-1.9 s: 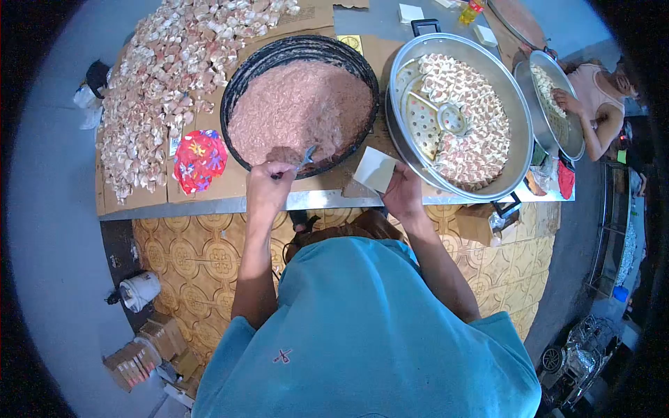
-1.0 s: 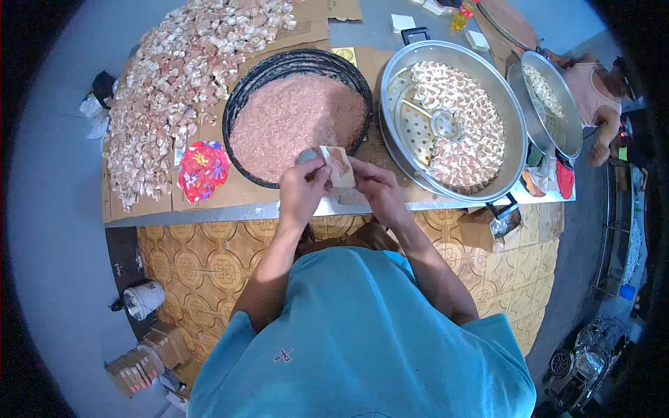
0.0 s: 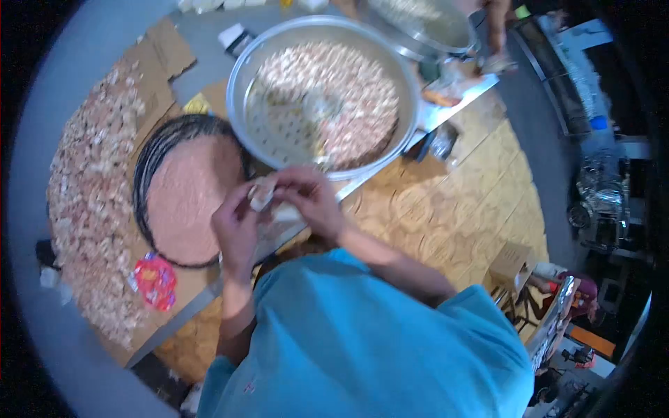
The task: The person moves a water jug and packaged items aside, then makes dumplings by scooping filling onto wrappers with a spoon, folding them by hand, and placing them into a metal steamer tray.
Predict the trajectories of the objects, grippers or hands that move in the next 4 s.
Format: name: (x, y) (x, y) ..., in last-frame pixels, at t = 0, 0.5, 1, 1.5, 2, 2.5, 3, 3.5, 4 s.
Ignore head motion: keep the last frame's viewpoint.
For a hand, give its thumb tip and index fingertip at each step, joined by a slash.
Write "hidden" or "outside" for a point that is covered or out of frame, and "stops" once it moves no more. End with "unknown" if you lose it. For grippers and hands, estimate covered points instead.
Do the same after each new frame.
square dumpling wrapper: (261, 194) (324, 146) hidden hidden hidden hidden hidden hidden hidden
square dumpling wrapper: hidden hidden (281, 204) (281, 204) (279, 207) (268, 204) (265, 183) (239, 208) (240, 207)
left hand: (261, 195)/(263, 184) (321, 152)/(328, 138) (286, 140)/(289, 135) (213, 256)/(199, 240) (215, 254)/(213, 249) (210, 256)/(208, 249) (209, 243)/(209, 237) (230, 219)/(225, 210) (237, 220)/(235, 200)
right hand: (280, 194)/(273, 184) (360, 151)/(362, 143) (359, 141)/(361, 133) (274, 217)/(278, 211) (279, 206)/(283, 205) (275, 189)/(260, 193) (277, 177)/(260, 171) (248, 208)/(242, 199) (248, 213)/(240, 183)

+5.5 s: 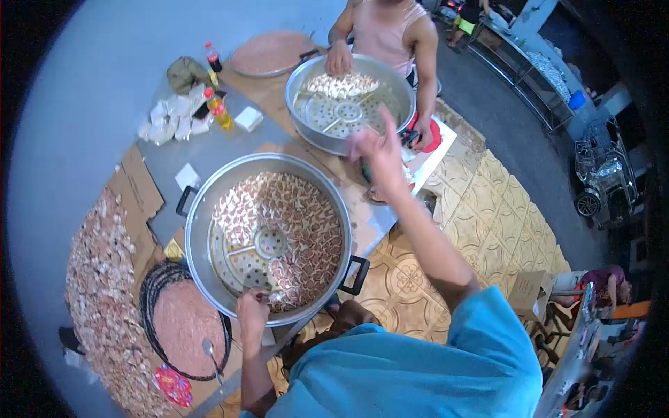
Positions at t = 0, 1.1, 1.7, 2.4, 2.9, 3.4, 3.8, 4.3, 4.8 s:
red patterned cloth: (174, 386) (174, 386) (172, 384) outside (177, 412) (174, 415) (171, 414) (143, 411) (159, 407)
left hand: (261, 299)/(263, 291) (168, 371)/(162, 369) (183, 392)/(174, 390) outside outside/(167, 410) outside/(174, 410) outside/(172, 414) (148, 413)/(145, 415) (217, 375)/(216, 379)
right hand: (354, 140)/(379, 109) (287, 306)/(282, 292) (233, 387)/(225, 380) outside (175, 417)/(170, 408) (167, 413)/(172, 411) (173, 408)/(170, 410) (185, 412)/(189, 414) (243, 350)/(249, 343)

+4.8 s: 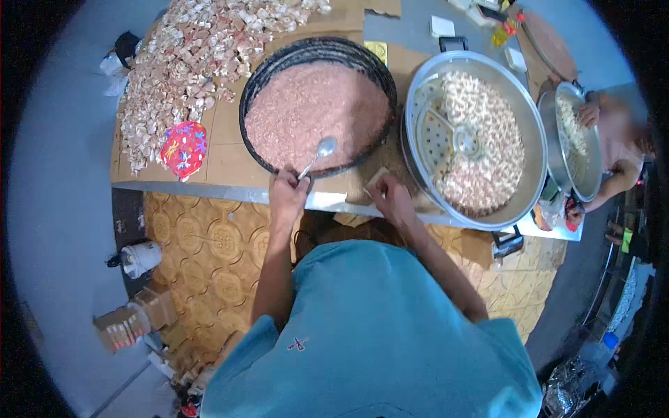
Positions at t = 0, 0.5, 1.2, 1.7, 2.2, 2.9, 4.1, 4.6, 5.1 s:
metal spoon: (317, 158) (315, 163) (313, 169) (346, 175) (303, 165) (303, 165) (303, 165) (308, 163) (304, 171)
square dumpling wrapper: (378, 182) (376, 180) (380, 187) (372, 173) (364, 169) (380, 181) hidden hidden hidden
square dumpling wrapper: hidden hidden hidden hidden hidden hidden hidden (396, 187) (377, 185)
left hand: (305, 180)/(295, 182) (286, 166)/(287, 161) (298, 171)/(299, 170) (323, 187)/(328, 180) (355, 177)/(356, 170) (370, 186)/(377, 175) (441, 171)/(446, 170) (297, 190)/(291, 179) (290, 175)/(296, 170)
right hand: (371, 187)/(379, 187) (371, 188)/(376, 184) (401, 181)/(391, 178) (396, 175)/(381, 164) (373, 184)/(365, 166) (379, 190)/(385, 166) (477, 203)/(483, 198) (398, 207)/(400, 203) (378, 187)/(380, 186)

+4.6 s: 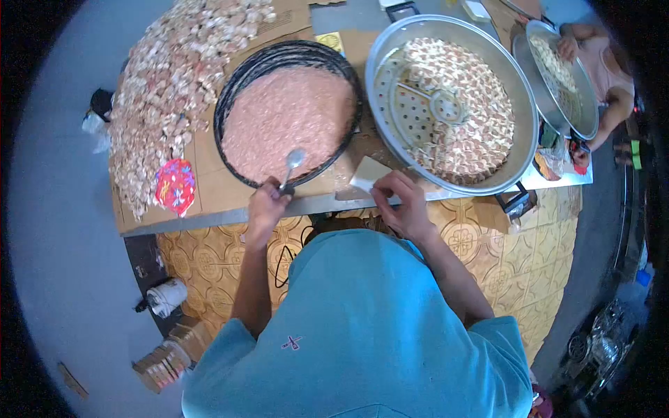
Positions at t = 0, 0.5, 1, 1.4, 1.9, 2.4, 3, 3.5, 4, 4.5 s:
metal spoon: (290, 170) (285, 180) (300, 172) (318, 173) (284, 175) stops
square dumpling wrapper: (370, 175) (360, 175) (370, 176) (340, 171) (358, 143) (347, 177) (369, 173) (427, 178) (436, 142) hidden
left hand: (284, 200)/(276, 191) (270, 188)/(274, 181) (283, 183)/(284, 179) (290, 193)/(292, 183) (323, 170)/(324, 164) (341, 171)/(343, 161) (364, 166)/(372, 160) (433, 192)/(439, 167) (433, 139)/(435, 142) (309, 155)/(311, 143)
right hand: (378, 194)/(378, 189) (362, 177)/(364, 175) (391, 165)/(380, 159) (360, 165)/(340, 159) (378, 150)/(357, 129) (354, 179)/(353, 159) (384, 176)/(375, 165) (440, 190)/(442, 174) (476, 161)/(477, 148) (463, 169)/(465, 163)

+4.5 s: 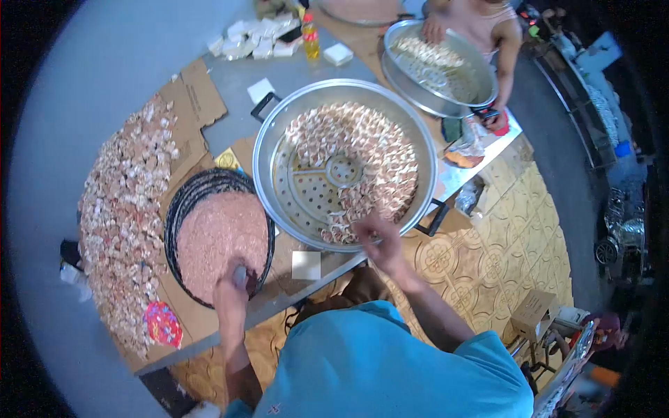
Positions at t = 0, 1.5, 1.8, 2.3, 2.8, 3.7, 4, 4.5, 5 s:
square dumpling wrapper: (306, 264) (297, 264) (287, 272) (280, 257) (254, 287) (279, 273) (318, 252) (332, 217) hidden
left hand: (241, 279)/(238, 268) (235, 297)/(238, 295) (232, 299)/(233, 295) (236, 304)/(235, 299) (247, 289)/(251, 284) (275, 273)/(275, 261) (328, 262)/(323, 241) (322, 230)/(324, 222) (239, 304)/(231, 295)
right hand: (358, 235)/(356, 230) (310, 254)/(306, 253) (299, 257)/(284, 259) (295, 252)/(283, 245) (271, 283)/(260, 279) (290, 272)/(283, 265) (331, 262)/(327, 251) (363, 232)/(363, 224) (313, 280)/(311, 274)

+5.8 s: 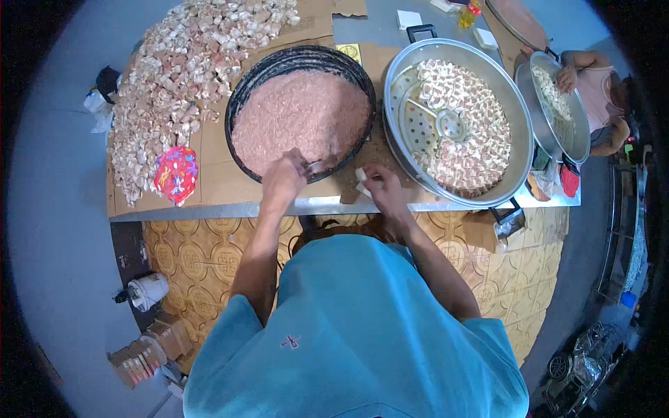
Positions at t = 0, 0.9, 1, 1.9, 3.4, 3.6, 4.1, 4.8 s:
metal spoon: (311, 168) (302, 161) (292, 170) (292, 170) (292, 170) (292, 170) (307, 153) (321, 165)
square dumpling wrapper: (363, 181) (389, 153) (391, 148) (378, 168) hidden hidden hidden hidden
left hand: (298, 172)/(300, 162) (291, 170)/(293, 164) (325, 163)/(325, 155) (378, 170)/(383, 160) (439, 121)/(439, 119) (353, 124)/(354, 117) (291, 169)/(295, 155) (304, 168)/(305, 165)
right hand: (367, 180)/(367, 176) (408, 162)/(397, 146) (409, 157)/(397, 139) (388, 175)/(396, 151) (475, 182)/(473, 184) (480, 174)/(471, 183) (363, 192)/(369, 184) (381, 179)/(381, 179)

